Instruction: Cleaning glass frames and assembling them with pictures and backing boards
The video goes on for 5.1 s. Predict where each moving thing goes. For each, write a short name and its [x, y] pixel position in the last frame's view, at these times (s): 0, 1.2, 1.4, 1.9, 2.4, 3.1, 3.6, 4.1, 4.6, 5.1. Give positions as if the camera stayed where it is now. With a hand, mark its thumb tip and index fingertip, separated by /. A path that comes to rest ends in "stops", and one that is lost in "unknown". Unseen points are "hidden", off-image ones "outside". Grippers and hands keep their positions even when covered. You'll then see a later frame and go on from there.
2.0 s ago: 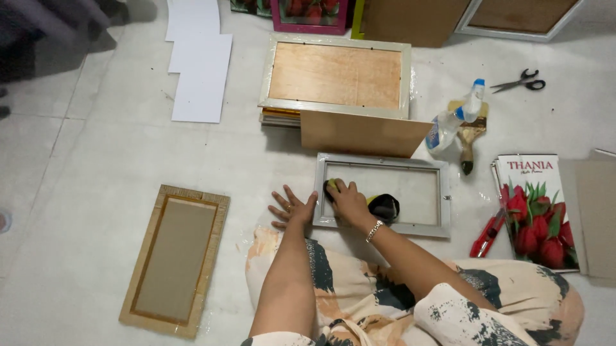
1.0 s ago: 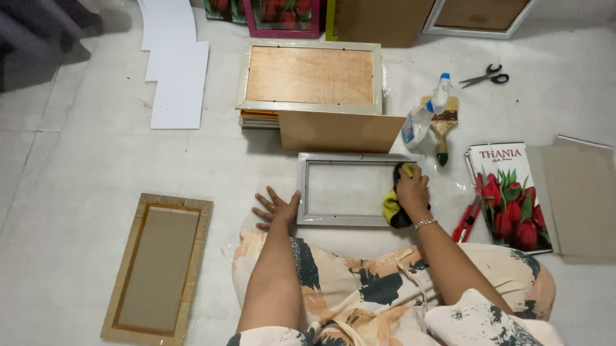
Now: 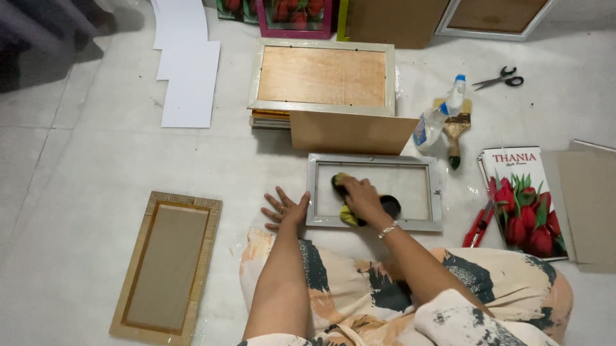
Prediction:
yellow and black cleaning cloth: [362, 201] [429, 196] [420, 203] [361, 203] [446, 216] [422, 204] [421, 190] [396, 185] [362, 200] [361, 195]
right hand: [347, 198]/[341, 183] [415, 201]/[410, 195] [403, 204]/[397, 201] [334, 213]/[329, 209] [425, 213]/[418, 211] [402, 202]/[396, 191] [399, 180]/[392, 168] [376, 188]/[364, 177] [339, 212]/[333, 208] [337, 203]/[326, 193]

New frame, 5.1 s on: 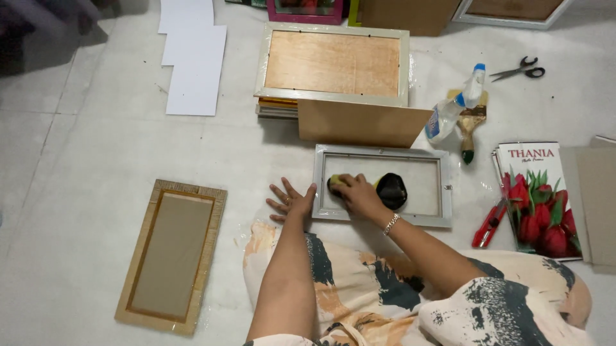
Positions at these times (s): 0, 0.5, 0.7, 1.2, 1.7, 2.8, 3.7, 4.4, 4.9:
yellow and black cleaning cloth: [370, 190] [367, 167] [365, 174] [423, 187] [367, 200] [362, 192] [350, 180] [386, 188] [371, 180]
left hand: [313, 183]/[282, 180] [314, 182]/[282, 180] [314, 182]/[282, 180] [313, 183]/[281, 180] [315, 184]/[283, 182] [347, 190]/[339, 179] [359, 190]/[345, 167] [385, 200]/[388, 177] [377, 186]/[368, 166]
right hand: [346, 198]/[334, 187] [341, 168]/[334, 161] [336, 175]/[326, 165] [412, 181]/[410, 164] [338, 197]/[330, 179] [355, 210]/[352, 182] [443, 203]/[439, 193] [451, 200]/[447, 193] [451, 198]/[447, 192]

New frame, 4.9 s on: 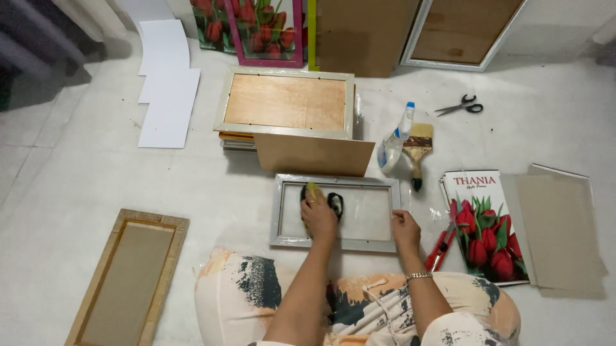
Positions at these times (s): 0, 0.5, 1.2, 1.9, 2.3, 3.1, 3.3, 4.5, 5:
yellow and black cleaning cloth: [321, 204] [369, 216] [345, 211] [302, 206] [355, 206] [298, 201] [340, 208] [252, 209] [249, 206]
left hand: [327, 209]/[317, 191] [369, 219]/[378, 210] [344, 220]/[349, 205] [303, 217]/[301, 197] [361, 219]/[359, 197] [307, 210]/[295, 190] [343, 214]/[339, 196] [260, 217]/[260, 199] [259, 217]/[254, 205]

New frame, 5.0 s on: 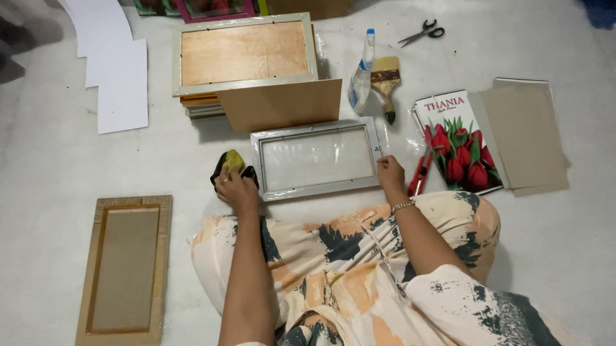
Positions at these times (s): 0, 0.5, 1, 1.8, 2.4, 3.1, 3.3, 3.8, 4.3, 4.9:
red tulip picture sheet: [457, 142] [455, 139] [458, 141] [498, 114] [315, 158] stops
left hand: [246, 181]/[239, 169] [252, 180]/[248, 169] [256, 178]/[255, 171] [252, 177]/[253, 170] [269, 172]/[270, 175] [280, 187]/[272, 169] [284, 186]/[273, 167] [305, 193]/[301, 173] [294, 181]/[280, 162] [275, 177]/[263, 161]
right hand: [380, 165]/[378, 163] [447, 146]/[444, 151] [439, 162]/[445, 150] [506, 134]/[507, 113] [341, 179]/[331, 175] [349, 179]/[343, 167] [350, 178]/[344, 167] [349, 180]/[343, 167] [417, 165]/[417, 166] [406, 143]/[403, 148]

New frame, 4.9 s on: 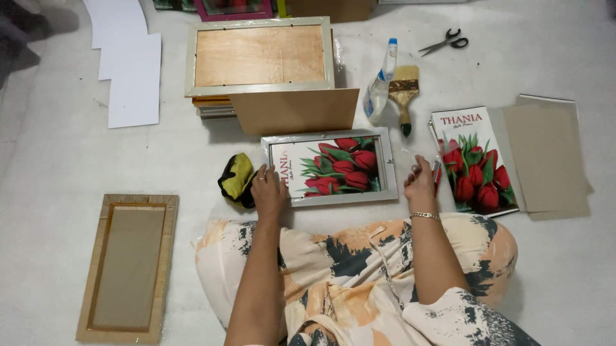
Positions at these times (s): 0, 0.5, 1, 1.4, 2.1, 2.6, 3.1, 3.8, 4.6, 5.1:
clear plastic sheet: [416, 159] [404, 145] [380, 154] [378, 152] [337, 164] [332, 164] [326, 164] [327, 166] [327, 158] [290, 172]
left hand: [284, 182]/[273, 166] [283, 180]/[274, 167] [336, 168]/[332, 158] [387, 140]/[376, 141] [295, 150]/[282, 151] [289, 148]/[288, 157] [282, 166]/[265, 163] [296, 177]/[292, 161] [293, 172]/[287, 160] [292, 110]/[295, 85]
right hand: [422, 154]/[419, 160] [434, 151]/[423, 147] [406, 148]/[396, 149] [406, 144]/[394, 146] [391, 153]/[387, 152] [383, 161]/[384, 160] [378, 165]/[378, 163] [372, 177]/[376, 160] [359, 175]/[375, 157] [357, 168]/[367, 148]

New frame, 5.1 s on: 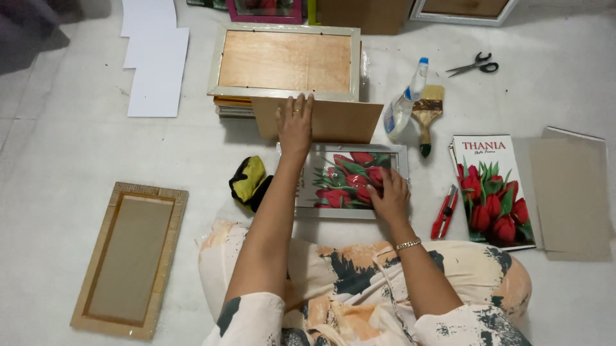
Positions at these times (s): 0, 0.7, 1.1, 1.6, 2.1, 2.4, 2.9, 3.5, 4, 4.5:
plywood backing board: [318, 120] [331, 175] [402, 172] [406, 181] [393, 179] [386, 179] [366, 180] [358, 181] [353, 182] [345, 181]
left hand: [306, 121]/[311, 97] [333, 199]/[328, 200] [294, 191]/[291, 180] [292, 192]/[290, 175] [291, 194]/[289, 176] [290, 193]/[289, 176] [289, 194]/[288, 176] [305, 199]/[287, 177] [301, 199]/[287, 176] [294, 197]/[283, 170]
right hand: [366, 186]/[379, 167] [399, 179]/[395, 175] [475, 183]/[477, 175] [471, 189]/[473, 181] [447, 181]/[456, 179] [423, 190]/[447, 183] [403, 190]/[429, 185] [394, 190]/[420, 186] [390, 190]/[416, 183] [382, 189]/[407, 181]

